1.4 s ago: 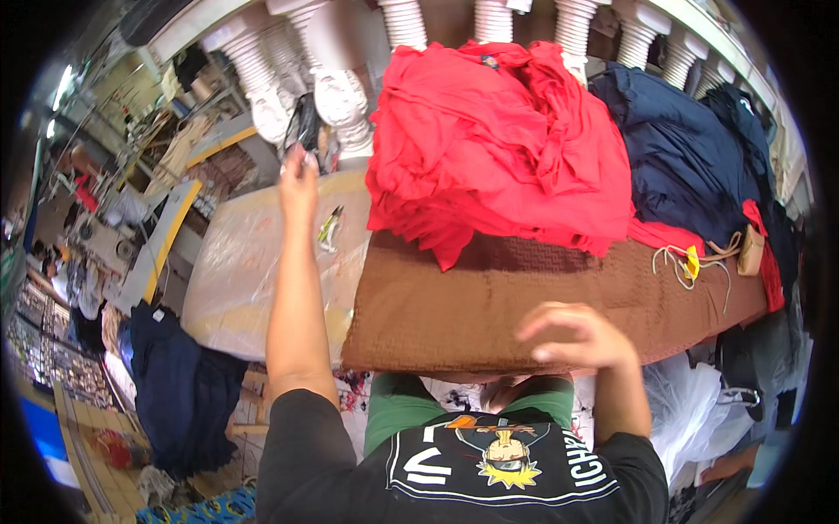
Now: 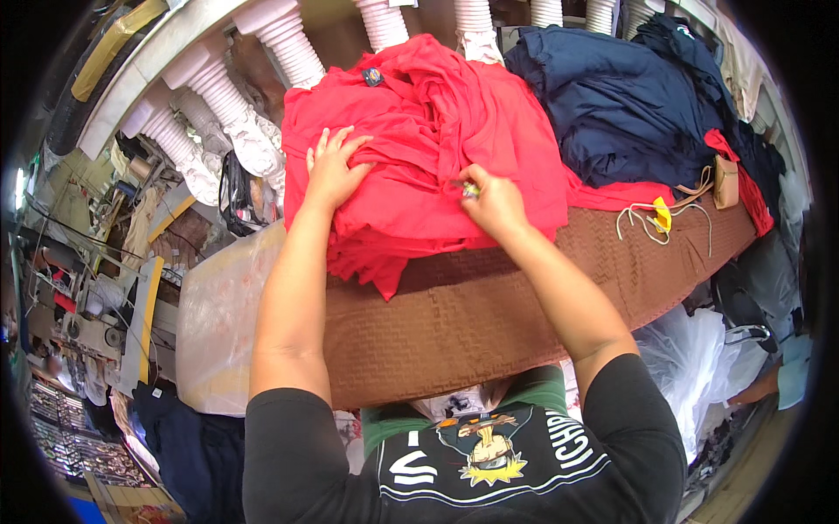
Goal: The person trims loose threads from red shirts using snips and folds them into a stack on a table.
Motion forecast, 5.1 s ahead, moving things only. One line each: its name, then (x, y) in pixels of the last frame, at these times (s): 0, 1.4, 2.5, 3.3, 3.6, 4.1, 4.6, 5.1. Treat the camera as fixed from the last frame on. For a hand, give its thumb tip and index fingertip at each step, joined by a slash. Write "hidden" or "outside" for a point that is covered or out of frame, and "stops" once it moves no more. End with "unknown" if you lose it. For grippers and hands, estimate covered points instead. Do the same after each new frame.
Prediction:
thread snips with yellow-green handle: (468, 190) (540, 202) (465, 353) (493, 411) (524, 308) (628, 233) (631, 140) (666, 205)
red shirt: (413, 164) (425, 257) (443, 297) (457, 297) (416, 253) (442, 278) (453, 166) (445, 147)
left hand: (369, 160)/(364, 133) (518, 327)/(515, 305) (409, 373)/(424, 373) (334, 176)/(365, 160) (277, 216)/(293, 204) (316, 315)/(328, 300) (476, 215)/(444, 113) (455, 145)/(449, 129)
right hand: (465, 193)/(467, 180) (519, 211)/(515, 223) (422, 404)/(427, 360) (473, 487)/(454, 465) (493, 349)/(496, 314) (609, 247)/(602, 242) (621, 138)/(613, 122) (654, 198)/(647, 186)

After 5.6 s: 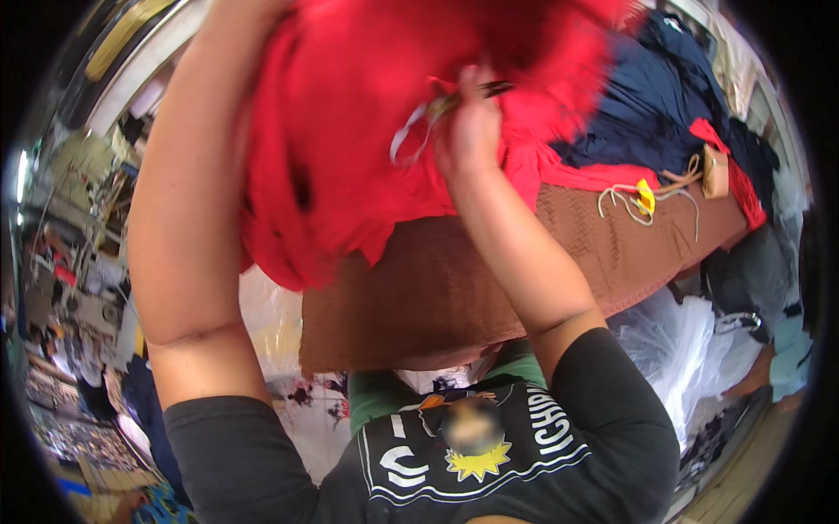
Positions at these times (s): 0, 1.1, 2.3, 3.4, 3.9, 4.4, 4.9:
thread snips with yellow-green handle: (475, 93) (508, 121) (586, 354) (520, 82) hidden hidden hidden
red shirt: hidden (388, 159) (388, 159) (397, 132) (346, 101) (179, 157) (367, 254)
left hand: outside (321, 205)/(329, 190) (530, 430)/(529, 413) (294, 98)/(302, 106) (118, 29)/(133, 21) unknown
right hand: (476, 67)/(467, 55) (510, 117)/(490, 99) (583, 352)/(580, 338) (490, 85)/(500, 93) outside unknown

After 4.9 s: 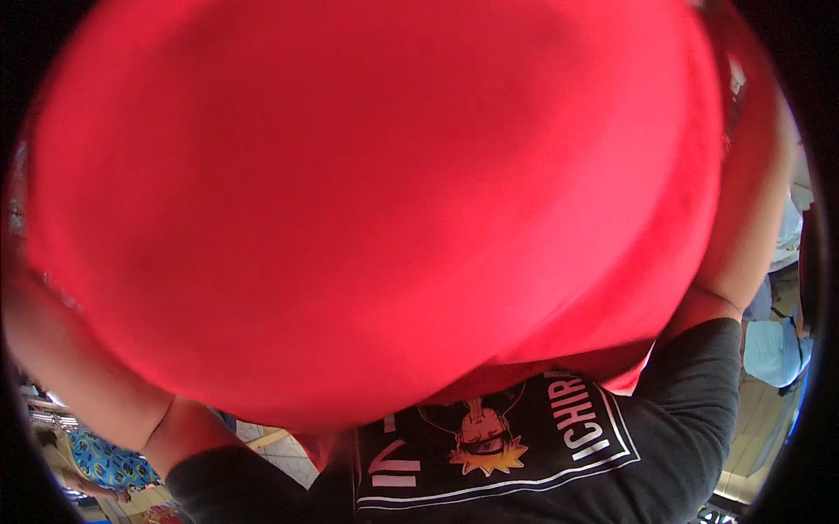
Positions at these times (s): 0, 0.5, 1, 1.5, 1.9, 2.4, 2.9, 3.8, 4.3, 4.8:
thread snips with yellow-green handle: hidden (653, 146) (588, 196) (534, 249) (533, 264) (522, 259) (550, 257) (543, 244) (524, 257) (516, 329)
red shirt: (374, 196) (451, 173) (438, 182) (441, 189) (411, 204) (417, 204) (433, 206) (429, 219) (421, 217) (431, 222)
left hand: (84, 95)/(95, 87) (435, 201)/(436, 184) (444, 283)/(446, 277) (442, 263)/(443, 258) (301, 240)/(295, 231) (455, 252)/(468, 241) (465, 250)/(466, 237) (446, 290)/(451, 277) (478, 279)/(480, 268) (462, 278)/(465, 262)
right hand: (655, 49)/(652, 40) (638, 141)/(621, 129) (568, 203)/(576, 203) (518, 266)/(534, 223) (538, 261)/(525, 240) (529, 266)/(517, 242) (545, 263)/(539, 248) (529, 250)/(527, 237) (514, 259)/(512, 249) (508, 340)/(501, 321)

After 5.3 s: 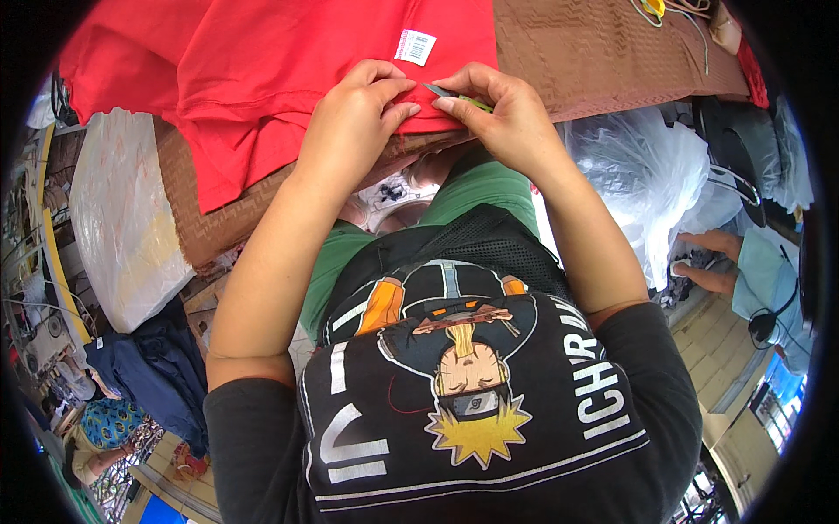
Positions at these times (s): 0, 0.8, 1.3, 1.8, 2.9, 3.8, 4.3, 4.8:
thread snips with yellow-green handle: (458, 98) (445, 96) (476, 87) (481, 87) (508, 84) (500, 142) (491, 189) (483, 111)
left hand: (411, 106)/(408, 84) (405, 81)/(396, 76) (398, 120)/(399, 98) (359, 193)/(346, 174) (427, 144)/(425, 130) (329, 153)/(326, 135) (346, 155)/(341, 134) (381, 120)/(374, 109)
right hand: (441, 103)/(440, 92) (434, 103)/(430, 87) (458, 95)/(458, 74) (463, 92)/(459, 78) (500, 85)/(493, 69) (503, 141)/(495, 123) (502, 198)/(453, 175) (478, 121)/(468, 100)

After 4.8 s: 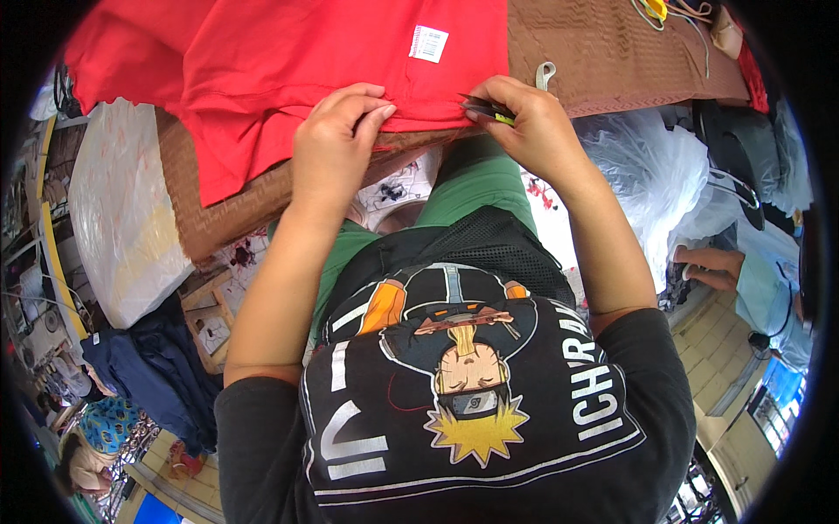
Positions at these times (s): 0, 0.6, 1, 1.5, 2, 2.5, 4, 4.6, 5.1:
thread snips with yellow-green handle: (489, 110) (559, 97) (525, 94) (485, 66) (438, 91) (427, 95) (432, 94) (446, 85) (414, 103)
left hand: (388, 115)/(382, 104) (390, 118)/(386, 100) (456, 127)/(447, 107) (388, 112)/(373, 90) (383, 90)/(375, 86) (380, 81)/(372, 79) (375, 82)/(370, 83) (342, 131)/(321, 131) (374, 108)/(369, 101)
right hand: (484, 119)/(475, 98) (514, 114)/(510, 105) (499, 98)/(498, 92) (472, 77)/(474, 50) (435, 101)/(429, 82) (431, 107)/(421, 83) (432, 105)/(422, 86) (445, 93)/(434, 77) (428, 112)/(414, 93)

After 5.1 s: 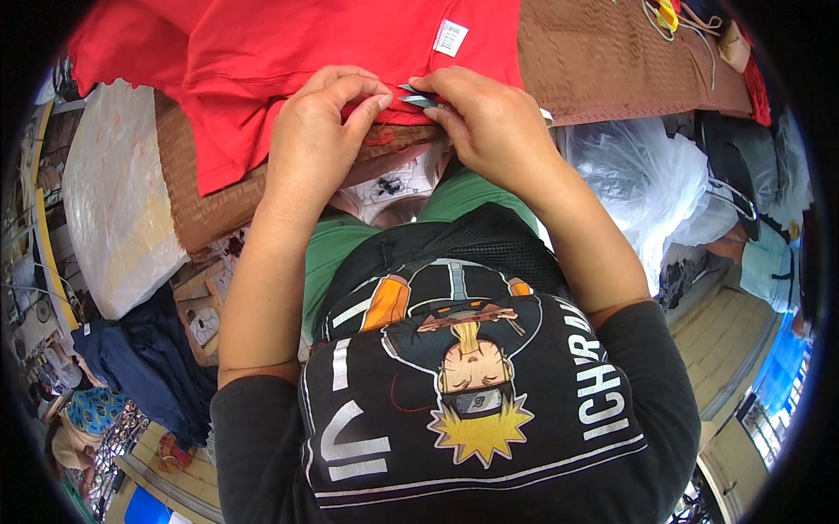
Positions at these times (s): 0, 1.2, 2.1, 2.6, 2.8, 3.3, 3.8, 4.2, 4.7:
thread snips with yellow-green handle: (425, 98) (515, 60) (517, 60) (516, 60) (520, 62) (490, 46) (454, 71) (438, 65) (459, 61)
red shirt: (308, 50) (320, 14) (322, 22) (315, 17) (316, 22) (306, 25) (305, 26) (302, 25) (303, 39)
left hand: (383, 101)/(377, 93) (419, 49)/(430, 29) (444, 86)/(454, 72) (395, 86)/(398, 69) (419, 54)/(410, 41) (409, 41)/(405, 45) (409, 36)/(407, 42) (411, 41)/(410, 46) (408, 123)/(384, 107)
right hand: (438, 107)/(425, 88) (488, 58)/(495, 54) (491, 55)/(494, 53) (490, 57)/(496, 55) (491, 57)/(497, 55) (478, 52)/(485, 33) (451, 75)/(451, 64) (442, 71)/(443, 59) (454, 66)/(457, 49)

